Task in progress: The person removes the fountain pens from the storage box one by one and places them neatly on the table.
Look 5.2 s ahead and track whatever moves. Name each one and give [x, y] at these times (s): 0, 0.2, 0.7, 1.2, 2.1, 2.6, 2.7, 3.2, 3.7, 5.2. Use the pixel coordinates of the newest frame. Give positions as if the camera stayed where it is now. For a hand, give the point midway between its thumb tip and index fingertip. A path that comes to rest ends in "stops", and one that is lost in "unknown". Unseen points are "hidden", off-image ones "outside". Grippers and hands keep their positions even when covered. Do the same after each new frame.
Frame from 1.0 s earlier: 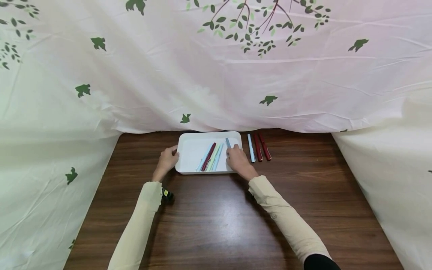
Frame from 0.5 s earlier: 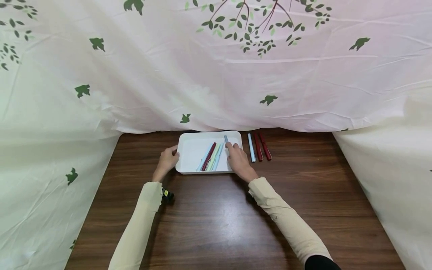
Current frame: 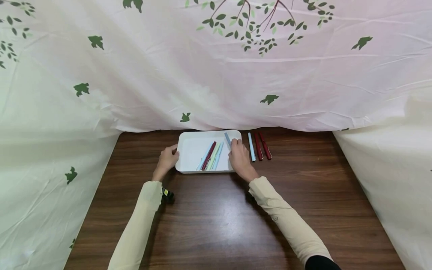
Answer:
gray-blue fountain pen: [229, 141] [229, 145] [225, 149] [227, 144] [235, 155] [236, 147] [237, 146] [225, 146] [231, 137] [271, 139]
right hand: [236, 148] [236, 148] [235, 157] [237, 152] [243, 146] [237, 157] [237, 157] [236, 153] [240, 145] [278, 144]

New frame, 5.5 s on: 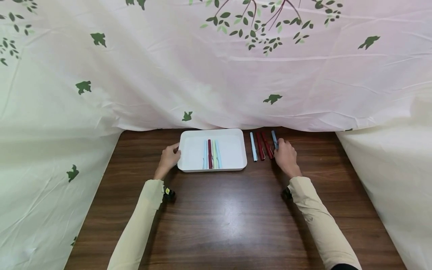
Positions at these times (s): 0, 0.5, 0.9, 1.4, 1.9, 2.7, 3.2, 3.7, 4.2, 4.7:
light blue fountain pen: [218, 154] [218, 154] [218, 154] [218, 154] [218, 154] [220, 149] [222, 149] [224, 148] [228, 147] [236, 144]
right hand: [283, 146] [281, 146] [281, 144] [261, 137] [234, 143] [221, 164] [229, 158] [230, 154] [235, 157] [241, 146]

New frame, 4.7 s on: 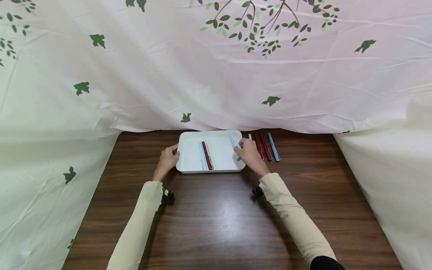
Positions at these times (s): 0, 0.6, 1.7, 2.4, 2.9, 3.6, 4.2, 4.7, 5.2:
light blue fountain pen: [235, 145] [256, 135] [276, 138] [277, 140] stops
pale green fountain pen: [211, 155] [211, 155] [211, 155] [211, 155] [211, 155] [211, 155] [213, 151] [222, 149] [222, 149]
right hand: [240, 147] [264, 142] [287, 145] [287, 148] [278, 141] [235, 146] [216, 161] [221, 164] [229, 159]

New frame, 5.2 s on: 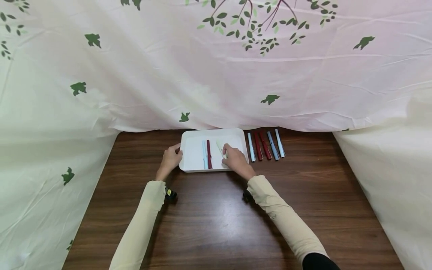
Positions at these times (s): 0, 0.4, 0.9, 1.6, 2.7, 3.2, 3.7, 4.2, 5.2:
pale green fountain pen: [221, 149] [223, 148] [219, 152] [229, 141] [256, 136] [272, 135] [283, 138] [284, 139] [286, 143]
right hand: [228, 158] [231, 156] [231, 156] [236, 145] [263, 142] [280, 140] [291, 143] [292, 144] [293, 140]

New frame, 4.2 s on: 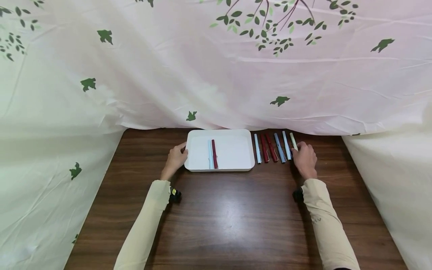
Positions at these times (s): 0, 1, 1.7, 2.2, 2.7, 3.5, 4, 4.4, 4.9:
pale green fountain pen: [294, 142] [305, 147] stops
dark red fountain pen: [215, 154] [215, 154] [215, 154] [215, 154] [218, 150] [219, 153] [223, 150] [228, 145] [235, 142]
right hand: [300, 147] [301, 142] [244, 149] [225, 150] [223, 157] [231, 160] [233, 155] [234, 150] [242, 147]

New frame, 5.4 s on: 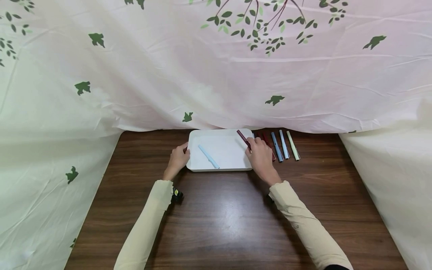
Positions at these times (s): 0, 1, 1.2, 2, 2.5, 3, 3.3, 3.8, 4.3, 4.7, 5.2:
dark red fountain pen: [244, 140] [283, 141] [287, 139] [300, 140] [300, 141] [299, 142] [299, 142] [300, 142] [300, 140] [301, 143] [304, 147]
right hand: [252, 144] [286, 142] [294, 143] [308, 144] [308, 145] [307, 146] [308, 145] [309, 145] [309, 144] [298, 141] [272, 142]

